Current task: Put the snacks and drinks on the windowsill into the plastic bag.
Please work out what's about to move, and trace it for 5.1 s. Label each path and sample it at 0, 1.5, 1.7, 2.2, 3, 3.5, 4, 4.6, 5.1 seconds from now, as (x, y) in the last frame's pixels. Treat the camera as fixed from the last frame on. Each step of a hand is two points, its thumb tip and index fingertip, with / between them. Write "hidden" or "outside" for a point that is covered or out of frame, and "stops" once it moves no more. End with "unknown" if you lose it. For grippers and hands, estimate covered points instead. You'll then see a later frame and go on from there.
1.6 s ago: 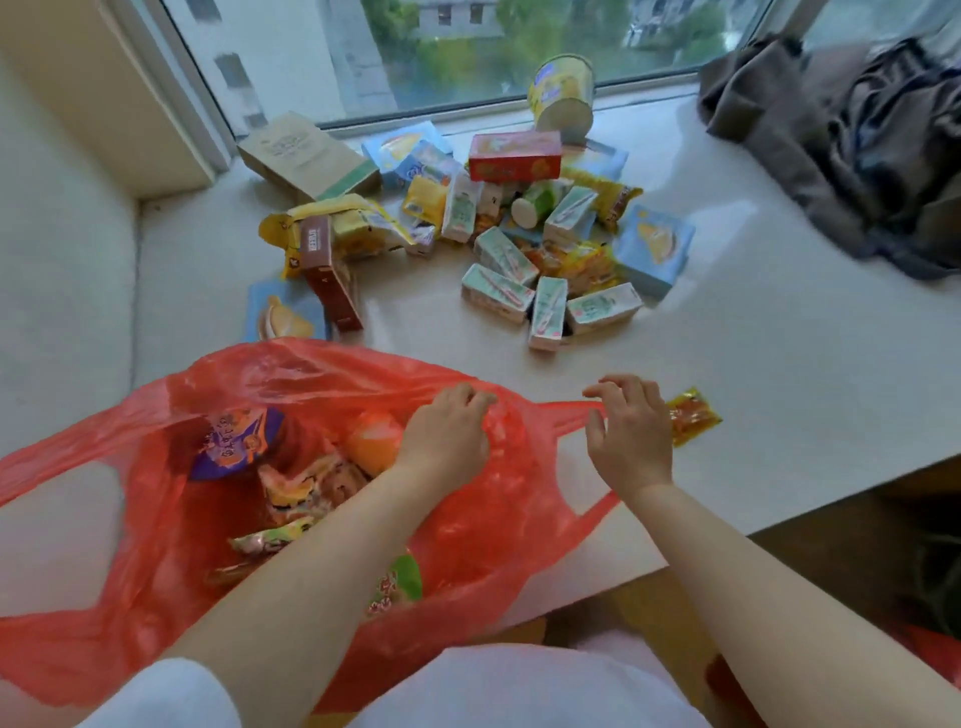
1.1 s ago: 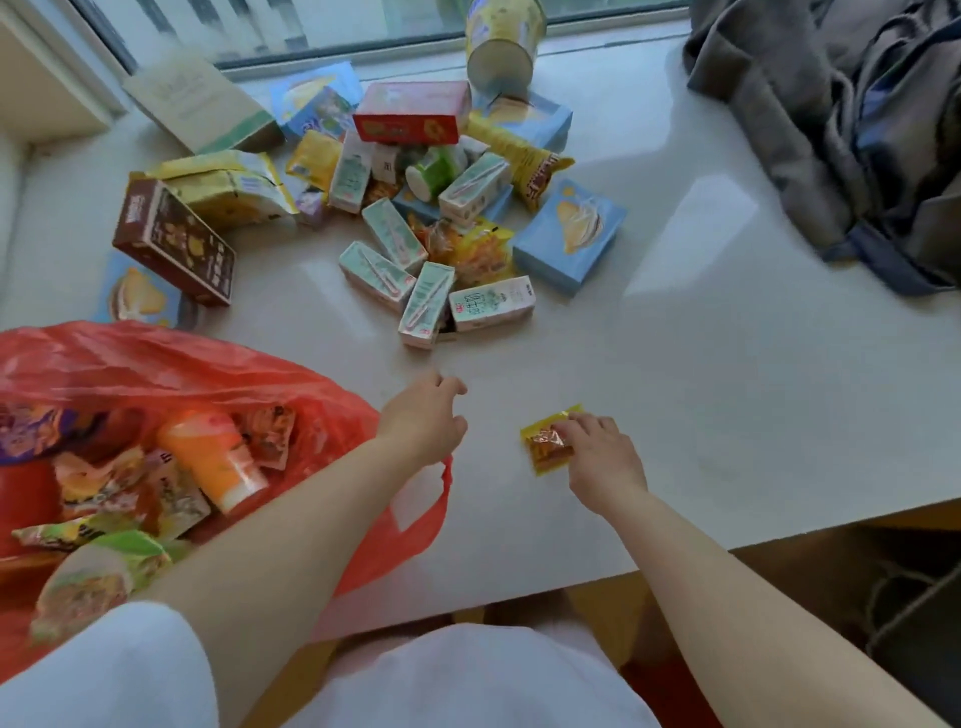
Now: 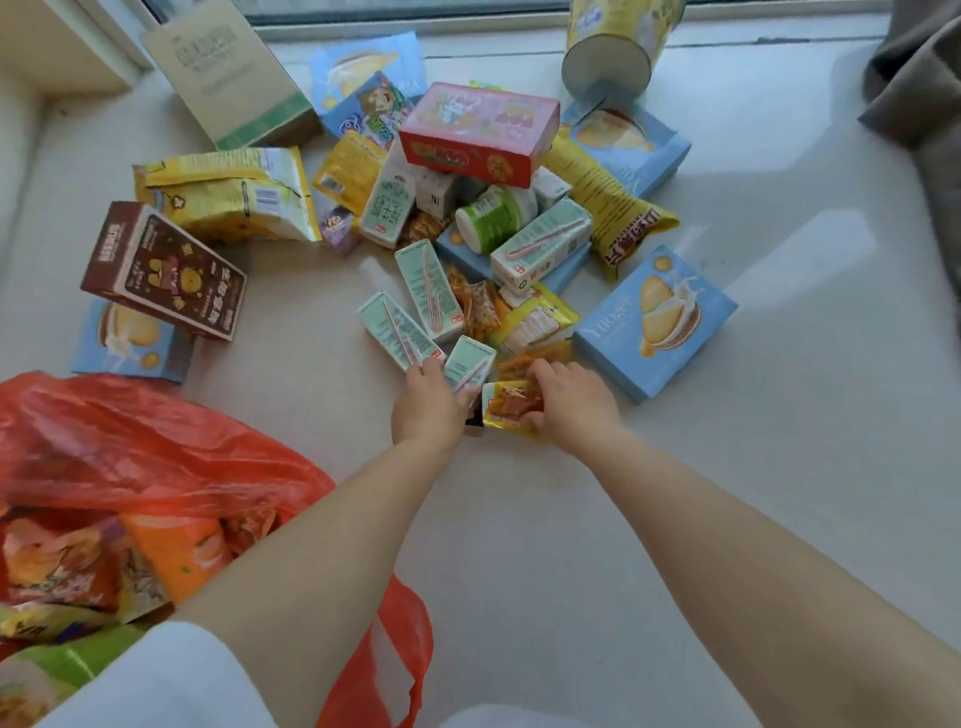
small yellow packet of red snack: (514, 402) (534, 436) (533, 424) (584, 348) (568, 348) (539, 452) (168, 635) (228, 673) (249, 638)
green and white milk carton: (466, 371) (451, 371) (467, 344) (480, 323) (446, 337) (383, 460) (68, 603) (152, 557) (238, 644)
green and white milk carton: hidden (552, 430) (547, 423) (552, 375) (546, 379) (526, 467) (236, 611) (258, 626) (292, 589)
yellow snack pouch: (533, 320) (533, 320) (533, 320) (534, 322) (533, 337) (466, 423) (161, 577) (263, 600) (331, 616)
left hand: (470, 378)/(438, 359) (467, 372)/(449, 356) (485, 340)/(467, 333) (497, 316)/(470, 314) (459, 331)/(444, 325) (406, 467)/(374, 441) (83, 637)/(28, 617) (144, 603)/(103, 567) (218, 678)/(217, 601)
right hand: (519, 411)/(530, 372) (529, 446)/(571, 414) (528, 440)/(566, 402) (558, 357)/(556, 345) (546, 346)/(561, 346) (507, 434)/(503, 409) (167, 606)/(190, 560) (256, 654)/(229, 606) (269, 642)/(261, 574)

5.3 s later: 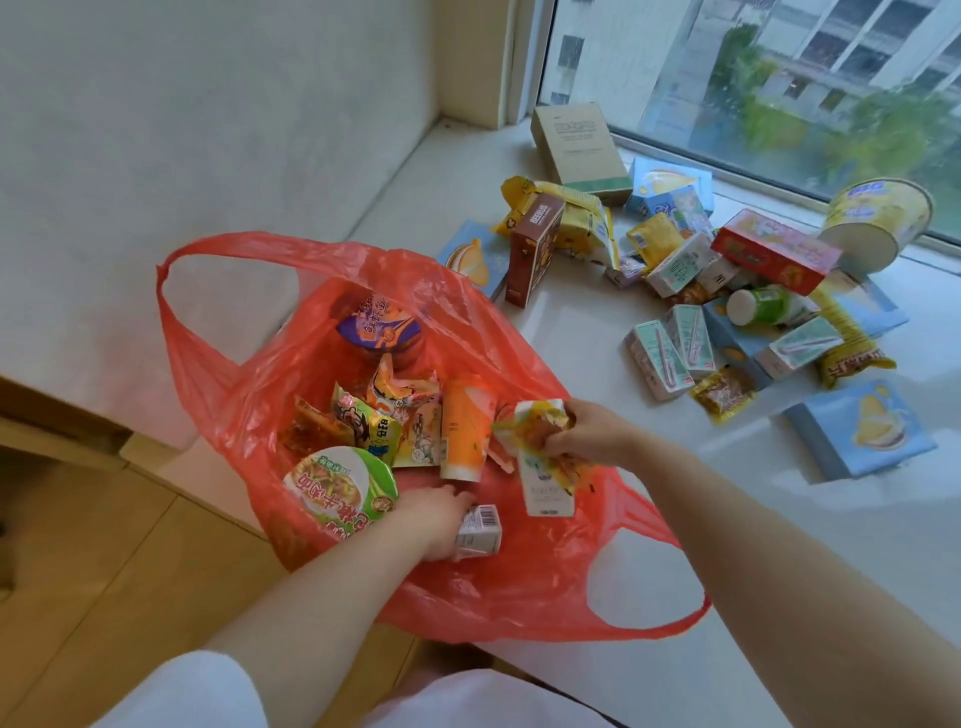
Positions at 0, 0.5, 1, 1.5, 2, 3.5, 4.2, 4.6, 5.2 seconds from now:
small yellow packet of red snack: (553, 446) (515, 480) (479, 513) stops
green and white milk carton: (470, 531) (447, 531) stops
green and white milk carton: (545, 468) (482, 452) (512, 484) stops
yellow snack pouch: (518, 431) (532, 439) (545, 447) stops
green and white milk carton: (658, 359) (658, 359) (658, 359) (658, 359) (653, 354) (643, 355) (446, 402) (361, 367) (363, 392)
green and white milk carton: (692, 339) (692, 339) (692, 339) (692, 339) (692, 339) (681, 346) (499, 384) (429, 374) (433, 395)
small yellow packet of brown snack: (721, 393) (721, 393) (721, 393) (721, 393) (716, 388) (686, 362) (501, 406) (414, 388) (413, 398)
left hand: (462, 547)/(470, 490) (454, 425)/(454, 402) (540, 379)/(544, 348) (680, 376)/(651, 355) (681, 352)/(629, 357) (672, 362)/(662, 355) (469, 393)/(448, 381) (366, 386)/(342, 366) (353, 415)/(339, 381)
right hand: (544, 453)/(549, 431) (468, 473)/(502, 418) (596, 417)/(604, 408) (742, 404)/(736, 405) (715, 386)/(736, 396) (671, 363)/(665, 367) (476, 411)/(494, 400) (390, 393)/(422, 395) (394, 414)/(441, 402)

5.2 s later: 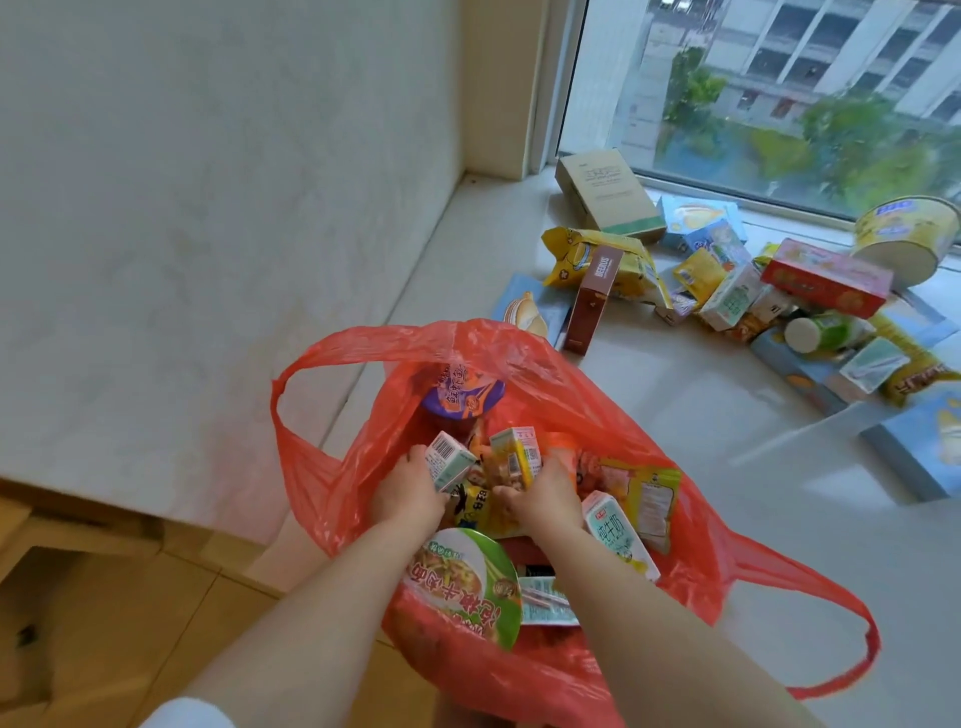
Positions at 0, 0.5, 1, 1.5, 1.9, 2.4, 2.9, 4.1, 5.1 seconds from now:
green and white milk carton: (446, 462) (409, 506) (409, 506) (409, 506) (409, 506) (409, 506) (409, 506) hidden hidden
green and white milk carton: (518, 458) (518, 513) stops
light blue biscuit box: (530, 309) (530, 309) (530, 309) (534, 313) (527, 323) (534, 328) (553, 299) (462, 477) (484, 476)
brown cookie box: (592, 299) (592, 299) (592, 299) (595, 283) (592, 288) (594, 295) (624, 292) (607, 501) (567, 449)
left hand: (447, 490)/(426, 456) (510, 445)/(488, 403) (588, 336)/(578, 304) (530, 309)/(517, 291) (514, 317)/(487, 296) (537, 323)/(521, 332) (559, 279)/(539, 287) (442, 451)/(424, 472) (475, 452)/(455, 405)
right hand: (491, 485)/(533, 466) (550, 464)/(562, 441) (640, 364)/(635, 354) (579, 284)/(614, 278) (575, 271)/(619, 264) (587, 293)/(610, 286) (617, 296)/(645, 272) (613, 550)/(618, 474) (564, 494)/(560, 437)

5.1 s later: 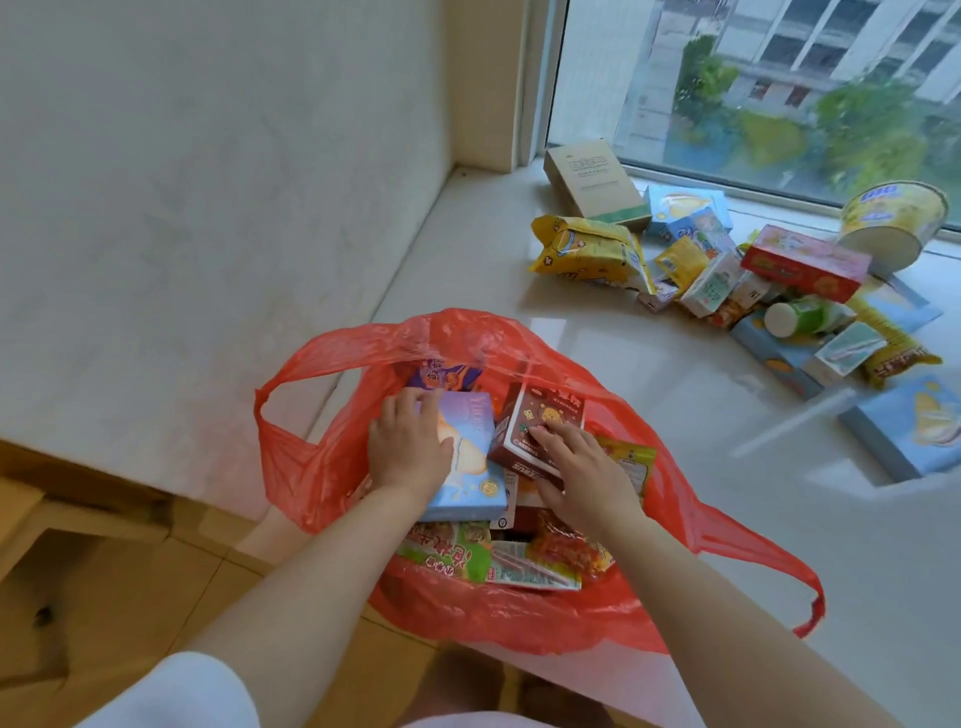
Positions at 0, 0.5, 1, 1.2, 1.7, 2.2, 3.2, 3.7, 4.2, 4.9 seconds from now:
brown cookie box: (538, 428) (562, 421) stops
green and white milk carton: (844, 353) (844, 353) (844, 353) (844, 353) (864, 344) (855, 356) (854, 404) (714, 454) (589, 530) hidden
light blue biscuit box: (908, 426) (908, 426) (908, 426) (908, 426) (908, 426) (870, 423) (880, 429) (744, 454) (661, 517) (628, 517)
left hand: (450, 432)/(432, 388) (592, 391)/(601, 377) (804, 407)/(802, 389) (825, 392)/(816, 372) (854, 373)/(836, 327) (835, 379)/(815, 349) (830, 435)/(789, 411) (690, 479)/(653, 452) (552, 547)/(542, 500) (636, 518)/(621, 469)
right hand: (534, 470)/(530, 417) (641, 440)/(640, 425) (859, 446)/(855, 424) (888, 437)/(885, 419) (912, 425)/(944, 425) (875, 426)/(932, 449) (894, 430)/(898, 429) (754, 458)/(770, 457) (666, 525)/(694, 519) (669, 481)/(665, 461)

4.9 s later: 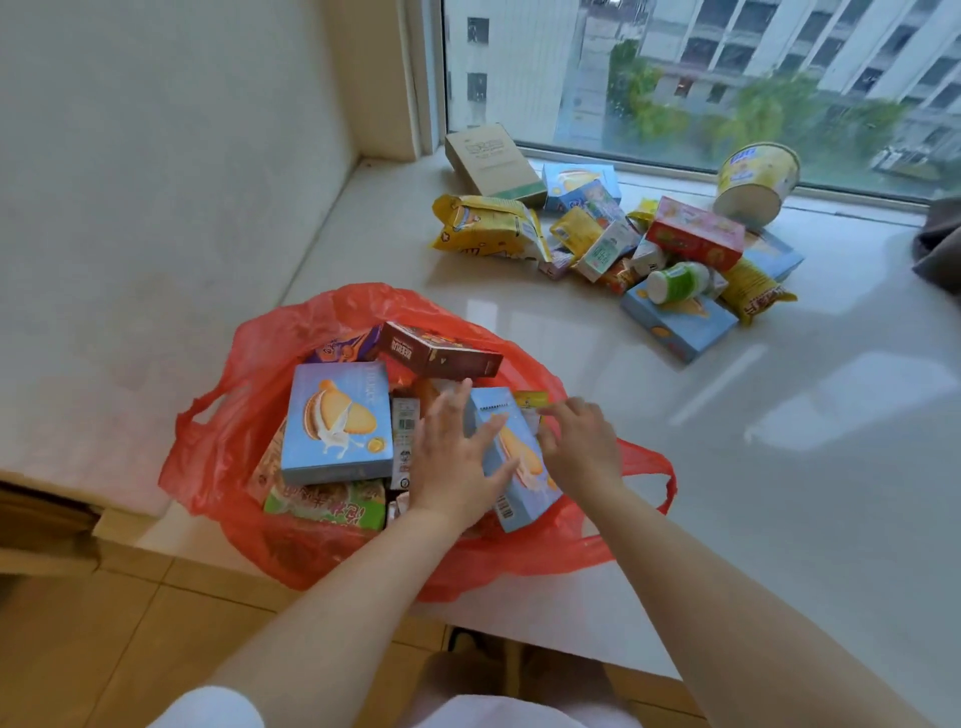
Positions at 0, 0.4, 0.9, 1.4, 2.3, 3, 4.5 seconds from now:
red plastic bag: (405, 443) (397, 446) (439, 434) (431, 445) (433, 422) (442, 408) (442, 408)
light blue biscuit box: (510, 455) (522, 452) (561, 452) stops
small green bottle with white cap: (679, 282) (679, 282) (679, 282) (679, 282) (679, 282) (679, 282) (664, 303)
pink rabbit snack box: (695, 233) (695, 233) (695, 233) (695, 233) (695, 233) (695, 233) (752, 286)
light blue biscuit box: (680, 317) (680, 317) (680, 317) (680, 317) (680, 317) (680, 317) (698, 342)
left hand: (515, 453)/(502, 412) (517, 463)/(499, 422) (543, 453)/(532, 425) (341, 407)/(342, 384) (382, 270)/(359, 211) (677, 254)/(663, 231) (680, 324)/(649, 324)
right hand: (547, 418)/(547, 402) (605, 443)/(609, 457) (785, 310)/(756, 325) (547, 368)/(550, 380) (555, 295)/(575, 277) (745, 307)/(741, 301) (740, 322)/(737, 328)

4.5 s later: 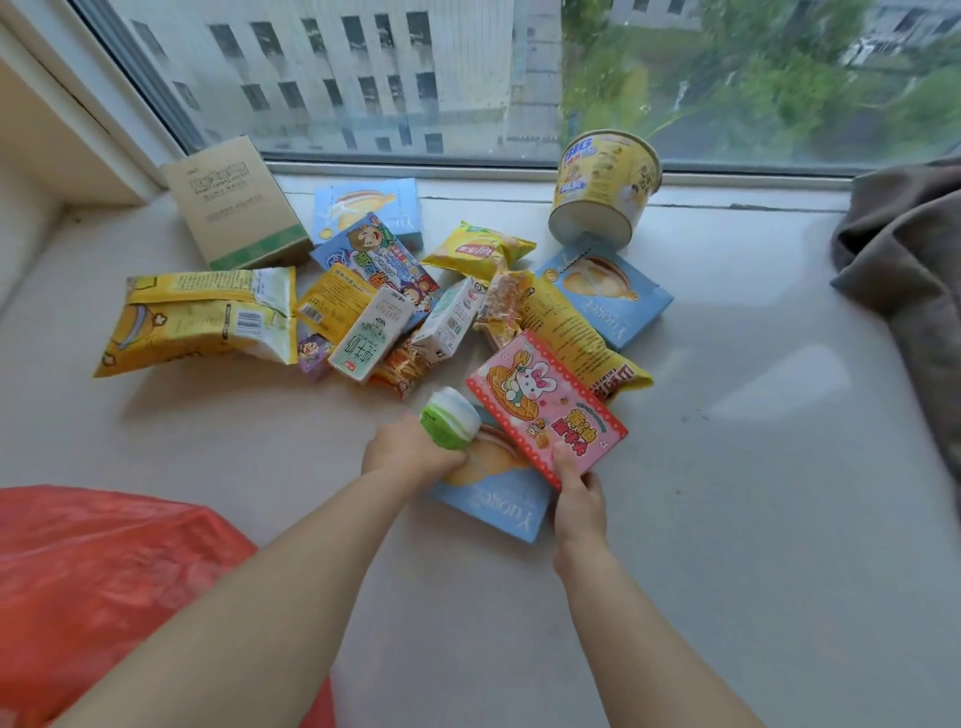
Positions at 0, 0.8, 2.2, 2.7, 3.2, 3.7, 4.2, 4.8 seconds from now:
red plastic bag: (120, 593) (120, 593) (120, 593) (120, 593) (120, 593) (120, 593) (138, 643) (55, 715)
small green bottle with white cap: (447, 420) (469, 532) outside outside outside outside outside hidden
pink rabbit snack box: (545, 408) (572, 482) outside outside outside outside outside outside
light blue biscuit box: (493, 483) (532, 648) hidden hidden hidden hidden hidden hidden
left hand: (465, 458)/(437, 446) (498, 546)/(489, 536) outside outside outside outside outside outside
right hand: (553, 445)/(553, 450) (575, 523)/(578, 501) outside outside outside outside outside outside

